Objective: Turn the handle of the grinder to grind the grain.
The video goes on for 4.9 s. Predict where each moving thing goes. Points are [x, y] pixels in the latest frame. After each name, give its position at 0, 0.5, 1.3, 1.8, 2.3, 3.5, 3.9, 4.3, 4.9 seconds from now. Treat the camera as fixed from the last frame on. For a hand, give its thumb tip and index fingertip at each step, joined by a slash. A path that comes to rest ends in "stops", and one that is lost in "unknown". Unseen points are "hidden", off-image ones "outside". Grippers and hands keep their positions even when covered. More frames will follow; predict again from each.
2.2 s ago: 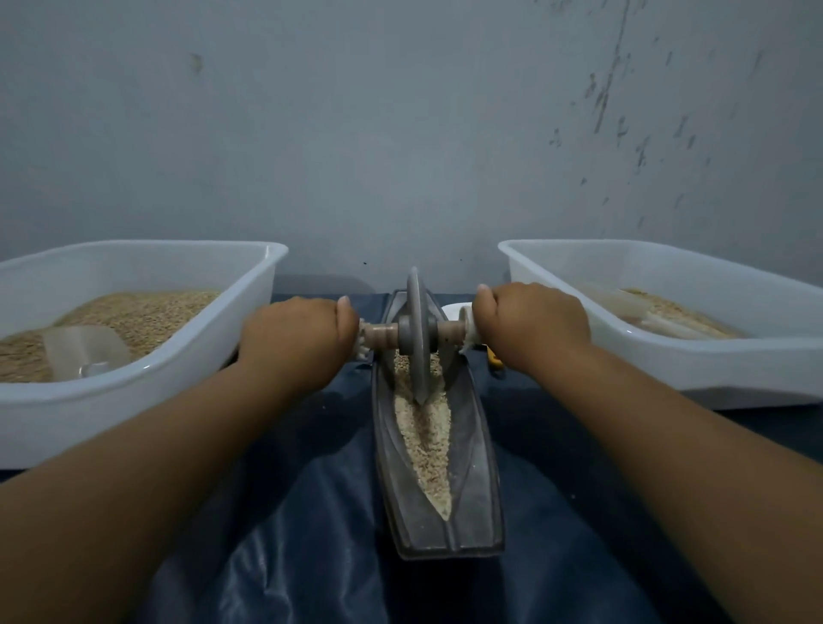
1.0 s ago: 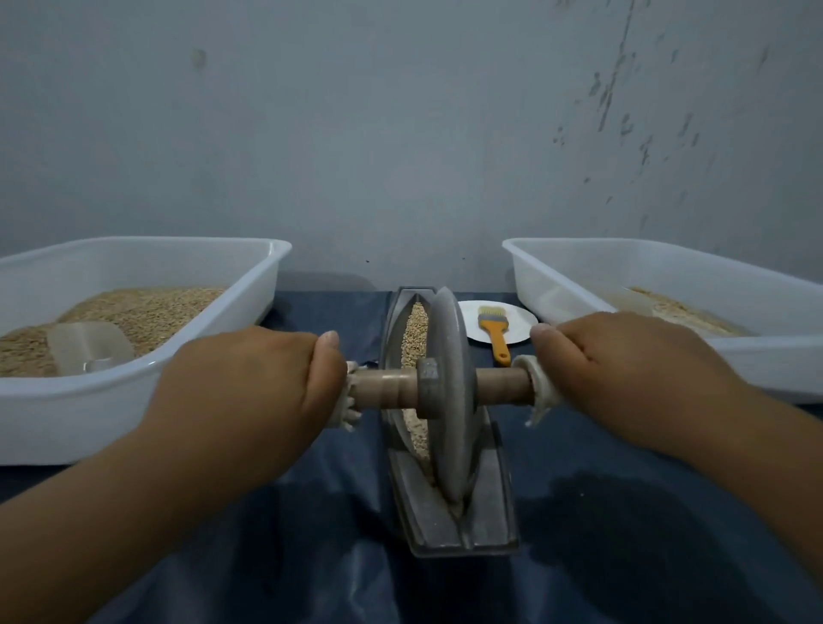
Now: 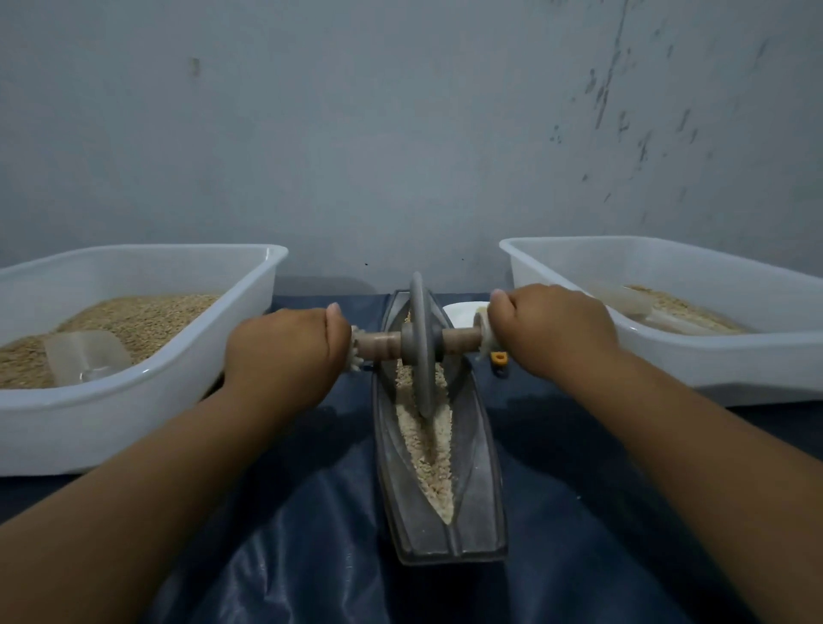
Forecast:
metal grinding wheel with wooden axle handles: [422, 342] [443, 390] [439, 392] [411, 339] [426, 388] [426, 333] [442, 392] [420, 338] [438, 375]
left hand: [318, 349]/[325, 296] [296, 393]/[299, 361] [312, 356]/[287, 403] [288, 372]/[294, 332] [320, 366]/[296, 418] [335, 330]/[348, 271] [325, 353]/[290, 391] [328, 340]/[339, 282] [285, 417]/[323, 338]
right hand: [501, 286]/[517, 329] [533, 325]/[564, 379] [545, 324]/[580, 378] [491, 276]/[514, 324] [515, 310]/[546, 362] [497, 280]/[507, 326] [534, 323]/[573, 382] [498, 282]/[511, 326] [524, 312]/[545, 365]

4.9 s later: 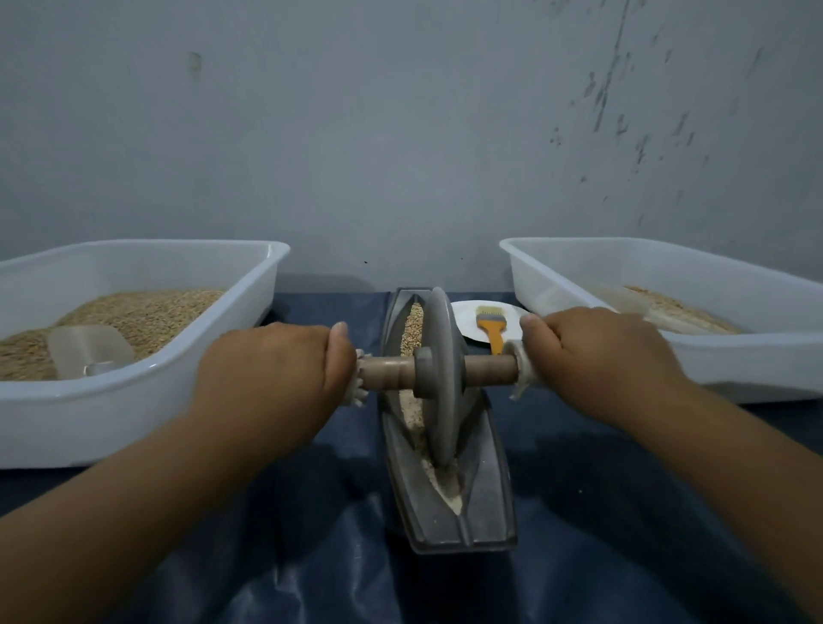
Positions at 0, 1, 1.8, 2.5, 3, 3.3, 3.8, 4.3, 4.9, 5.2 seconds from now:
metal grinding wheel with wooden axle handles: [442, 372] [428, 340] [431, 342] [446, 375] [436, 362] [446, 384] [428, 343] [440, 382] [435, 360] [439, 383]
left hand: [290, 413]/[329, 334] [335, 338]/[348, 282] [345, 338]/[349, 295] [316, 390]/[320, 354] [313, 392]/[328, 331] [352, 345]/[325, 393] [340, 346]/[357, 289] [345, 377]/[318, 393] [315, 386]/[336, 314] [323, 384]/[306, 378]
right hand: [528, 310]/[548, 363] [512, 285]/[517, 325] [493, 289]/[506, 332] [516, 318]/[537, 371] [508, 311]/[522, 349] [523, 322]/[552, 372] [496, 292]/[509, 334] [515, 310]/[544, 360] [513, 310]/[531, 352] [528, 312]/[568, 364]

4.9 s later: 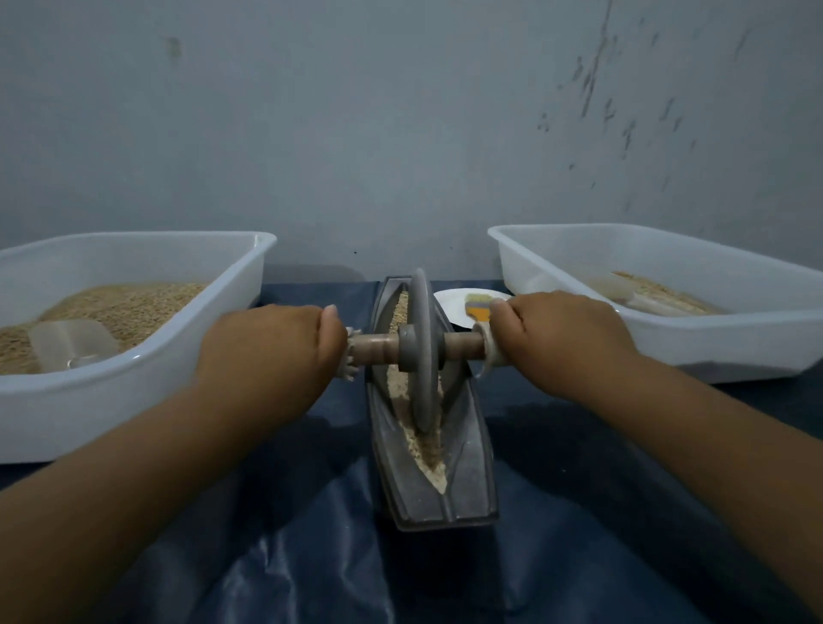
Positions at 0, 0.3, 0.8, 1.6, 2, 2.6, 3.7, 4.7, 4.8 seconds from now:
metal grinding wheel with wooden axle handles: [423, 347] [426, 369] [410, 335] [410, 323] [431, 371] [412, 341] [430, 369] [429, 365] [420, 343]
left hand: [305, 376]/[323, 304] [310, 373]/[293, 367] [307, 350]/[314, 285] [308, 335]/[312, 284] [307, 367]/[275, 379] [262, 407]/[285, 326] [318, 345]/[287, 369] [322, 378]/[309, 361] [302, 370]/[314, 301]
right hand: [499, 296]/[517, 337] [512, 297]/[553, 348] [489, 275]/[508, 320] [484, 267]/[502, 310] [525, 306]/[560, 361] [487, 282]/[505, 325] [520, 305]/[549, 355] [505, 299]/[532, 342] [491, 285]/[502, 320]

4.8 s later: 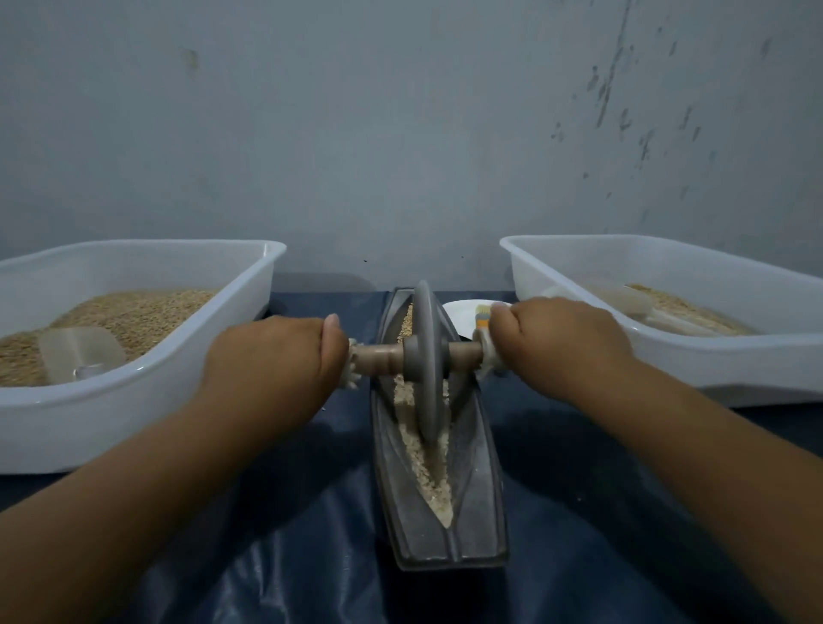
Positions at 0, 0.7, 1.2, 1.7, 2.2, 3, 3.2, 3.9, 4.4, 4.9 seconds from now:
metal grinding wheel with wooden axle handles: [427, 358] [439, 388] [428, 354] [420, 351] [444, 390] [443, 390] [436, 386] [440, 392] [423, 339] [441, 388]
left hand: [306, 383]/[320, 313] [320, 353]/[292, 392] [308, 362]/[324, 300] [306, 374]/[318, 300] [333, 349]/[289, 387] [319, 372]/[286, 383] [282, 405]/[290, 360] [321, 364]/[282, 378] [327, 339]/[339, 291] [274, 405]/[296, 358]
right hand: [502, 299]/[513, 335] [522, 319]/[553, 366] [499, 301]/[515, 345] [491, 287]/[514, 334] [525, 327]/[556, 379] [523, 329]/[563, 384] [524, 321]/[556, 364] [534, 325]/[571, 372] [499, 288]/[509, 331] [529, 321]/[559, 372]

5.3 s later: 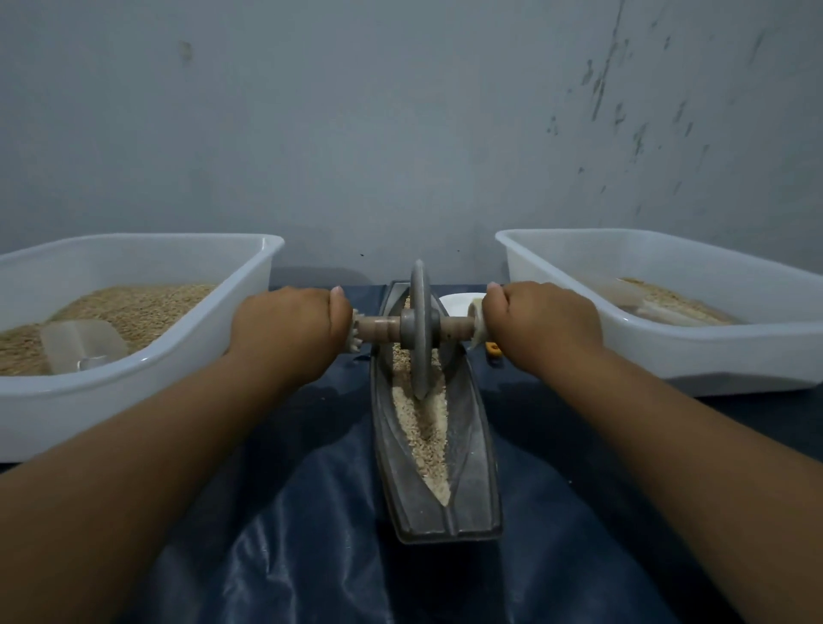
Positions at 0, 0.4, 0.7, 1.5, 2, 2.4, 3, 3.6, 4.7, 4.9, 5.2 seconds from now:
metal grinding wheel with wooden axle handles: [420, 328] [443, 380] [419, 334] [429, 366] [419, 321] [428, 359] [419, 336] [426, 326] [430, 358] [419, 332] [421, 354]
left hand: [328, 321]/[339, 271] [316, 338]/[293, 371] [291, 358]/[297, 315] [306, 377]/[318, 313] [323, 309]/[328, 272] [294, 379]/[308, 322] [327, 339]/[331, 300] [342, 310]/[347, 274] [309, 367]/[310, 351] [327, 332]/[333, 291] [317, 370]/[311, 352]
right hand: [496, 278]/[504, 322] [534, 323]/[566, 381] [500, 280]/[511, 323] [513, 309]/[543, 354] [494, 271]/[504, 318] [513, 313]/[526, 351] [499, 282]/[507, 320] [494, 286]/[508, 323] [510, 307]/[524, 354] [495, 283]/[501, 318] [503, 311]/[521, 341]

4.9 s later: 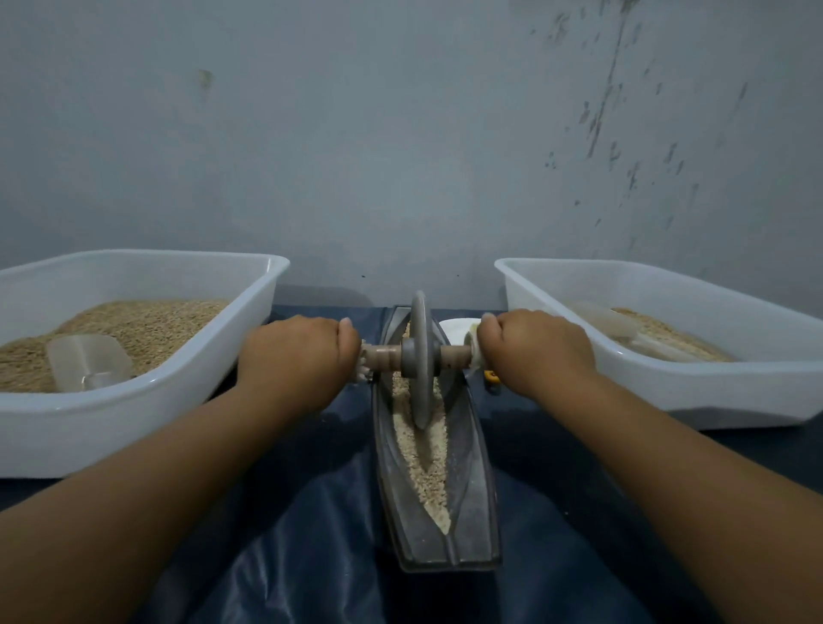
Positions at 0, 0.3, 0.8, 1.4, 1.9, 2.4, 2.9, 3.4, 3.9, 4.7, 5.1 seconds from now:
metal grinding wheel with wooden axle handles: [420, 358] [422, 380] [428, 347] [424, 352] [422, 385] [429, 368] [426, 352] [419, 386] [432, 365] [423, 363] [429, 376]
left hand: [330, 355]/[338, 315] [320, 393]/[315, 375] [349, 324]/[352, 298] [333, 336]/[335, 316] [335, 369]/[323, 378] [338, 361]/[342, 330] [344, 328]/[347, 310] [342, 360]/[323, 393] [360, 325]/[342, 340] [349, 345]/[349, 328] [351, 345]/[342, 355]
right hand: [495, 313]/[500, 347] [503, 340]/[520, 370] [496, 315]/[497, 350] [495, 311]/[506, 349] [502, 328]/[518, 367] [504, 333]/[512, 367] [492, 313]/[500, 353] [500, 337]/[518, 373] [504, 337]/[505, 364] [495, 320]/[501, 352] [504, 330]/[511, 368]

